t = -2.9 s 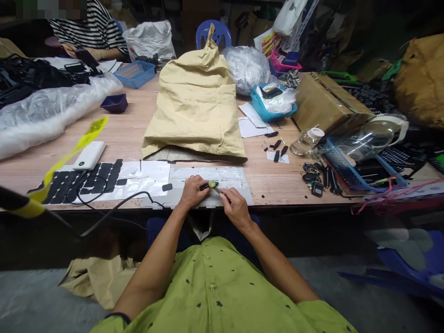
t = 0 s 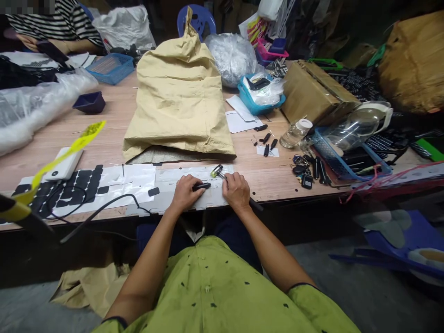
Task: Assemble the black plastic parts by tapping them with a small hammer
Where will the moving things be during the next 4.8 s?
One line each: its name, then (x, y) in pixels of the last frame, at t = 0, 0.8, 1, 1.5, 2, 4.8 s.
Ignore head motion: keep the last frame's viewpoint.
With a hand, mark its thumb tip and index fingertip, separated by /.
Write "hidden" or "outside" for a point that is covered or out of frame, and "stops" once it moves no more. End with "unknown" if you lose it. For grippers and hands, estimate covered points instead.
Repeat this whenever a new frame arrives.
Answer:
small hammer with yellow-green tip: (223, 177) (216, 188) (215, 186) (223, 175) (222, 175) (221, 180)
left hand: (201, 186)/(201, 183) (203, 187)/(204, 183) (203, 187)/(204, 183) (204, 186)/(205, 183) (202, 185)/(202, 187) (182, 145)/(178, 142)
right hand: (225, 180)/(223, 177) (220, 190)/(214, 189) (217, 191)/(211, 189) (225, 178)/(222, 176) (224, 178)/(223, 176) (224, 184)/(223, 183)

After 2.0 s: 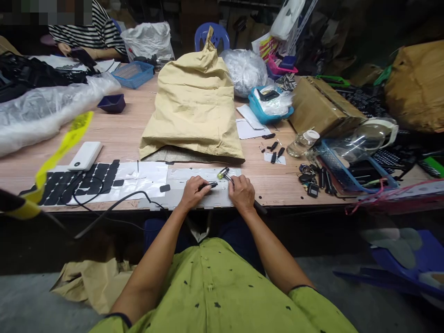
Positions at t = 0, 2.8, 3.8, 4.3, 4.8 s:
small hammer with yellow-green tip: (228, 179) (228, 183) (226, 180) (232, 181) (227, 190)
bunch of black plastic parts: hidden (176, 159) (196, 165) stops
left hand: (210, 186)/(209, 189) (192, 147)/(188, 144) (204, 186)/(206, 180) (205, 184)/(205, 181) (208, 190)/(209, 185)
right hand: (231, 182)/(230, 179) (231, 187)/(229, 186) (228, 183)/(227, 181) (234, 185)/(230, 183) (227, 195)/(223, 191)

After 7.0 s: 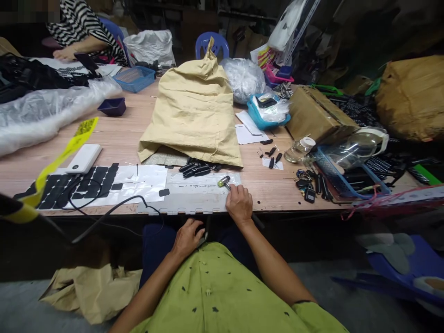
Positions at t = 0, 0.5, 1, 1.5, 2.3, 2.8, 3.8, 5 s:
small hammer with yellow-green tip: (228, 187) (228, 186) (230, 185) (220, 194) (231, 183) (229, 183) (227, 183) (213, 195)
black plastic part: hidden (202, 167) (205, 190) (205, 191) (207, 188) (201, 215) hidden hidden
black plastic part: hidden hidden hidden hidden hidden hidden (205, 179) (203, 190)
left hand: (204, 227)/(206, 226) (200, 169)/(201, 166) (206, 193)/(206, 189) (206, 193)/(207, 189) (206, 189)/(207, 189) (205, 215)/(205, 212) (203, 181)/(206, 178) (205, 192)/(207, 188)
right hand: (231, 191)/(230, 186) (230, 190)/(228, 186) (232, 190)/(228, 185) (223, 197)/(216, 190) (234, 187)/(231, 181) (232, 188)/(229, 182) (230, 187)/(228, 182) (216, 199)/(209, 194)

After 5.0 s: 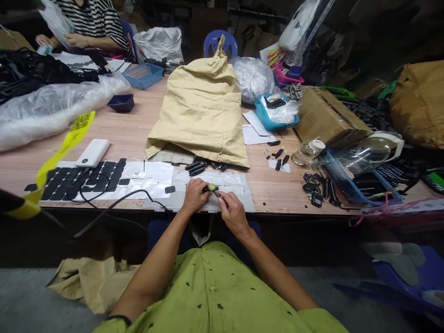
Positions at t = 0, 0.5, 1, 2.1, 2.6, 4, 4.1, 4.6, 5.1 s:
small hammer with yellow-green tip: (218, 194) (235, 185) (233, 184) (232, 184) (231, 183) (222, 194) (221, 196) (235, 183) (234, 184)
black plastic part: hidden hidden hidden (197, 171) (209, 188) (209, 190) (209, 191) (212, 189) (204, 230)
left hand: (210, 191)/(211, 187) (211, 188)/(212, 187) (207, 187)/(208, 192) (197, 176)/(197, 173) (207, 189)/(207, 186) (212, 192)/(213, 189) (212, 192)/(214, 189) (211, 192)/(213, 188) (204, 230)/(206, 227)
right hand: (221, 198)/(214, 193) (238, 188)/(235, 183) (236, 188)/(234, 183) (235, 188)/(233, 184) (234, 187)/(232, 182) (223, 199)/(216, 194) (223, 199)/(216, 194) (238, 187)/(235, 182) (236, 188)/(234, 183)

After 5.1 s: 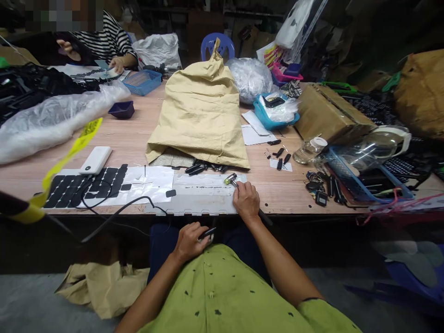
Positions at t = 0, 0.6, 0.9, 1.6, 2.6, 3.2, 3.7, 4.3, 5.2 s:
small hammer with yellow-green tip: (235, 185) (233, 184) (233, 185) (233, 184) (225, 192) (236, 183) stops
black plastic part: hidden hidden (197, 169) (207, 188) (210, 189) (211, 189) (210, 221) hidden hidden
black plastic part: hidden hidden hidden (194, 169) (194, 169) (194, 169) (194, 169) (194, 169) (213, 189)
left hand: (207, 233)/(209, 230) (199, 186)/(200, 182) (194, 173)/(194, 171) (205, 188)/(206, 186) (209, 192)/(211, 189) (209, 190)/(211, 189) (209, 223)/(210, 220) (214, 207)/(215, 208) (211, 191)/(211, 188)
right hand: (237, 189)/(235, 184) (237, 188)/(235, 184) (236, 189)/(234, 185) (236, 187)/(234, 183) (227, 195)/(220, 190) (239, 185)/(235, 182) stops

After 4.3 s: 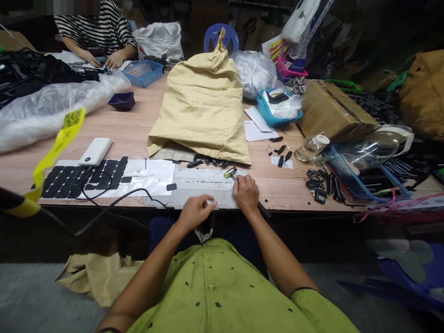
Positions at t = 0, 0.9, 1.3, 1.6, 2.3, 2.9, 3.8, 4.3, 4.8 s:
small hammer with yellow-green tip: (235, 179) (236, 178) (226, 185) (226, 186) (237, 179) stops
black plastic part: (194, 164) (213, 184) (213, 184) (213, 183) (212, 177) (210, 203) hidden hidden hidden
black plastic part: hidden hidden hidden hidden hidden hidden (193, 157) (196, 174) (208, 185)
left hand: (214, 202)/(215, 203) (211, 186)/(211, 183) (211, 187)/(211, 183) (212, 187)/(212, 184) (207, 177)/(209, 184) (206, 205)/(208, 205) (196, 158)/(196, 154) (198, 176)/(198, 174) (208, 188)/(208, 184)
right hand: (236, 182)/(235, 178) (237, 181)/(234, 177) (227, 189)/(222, 185) (227, 189)/(220, 185) (240, 182)/(237, 179) (237, 183)/(235, 179) (236, 183)/(234, 180) (235, 183)/(233, 180) (238, 182)/(235, 177)

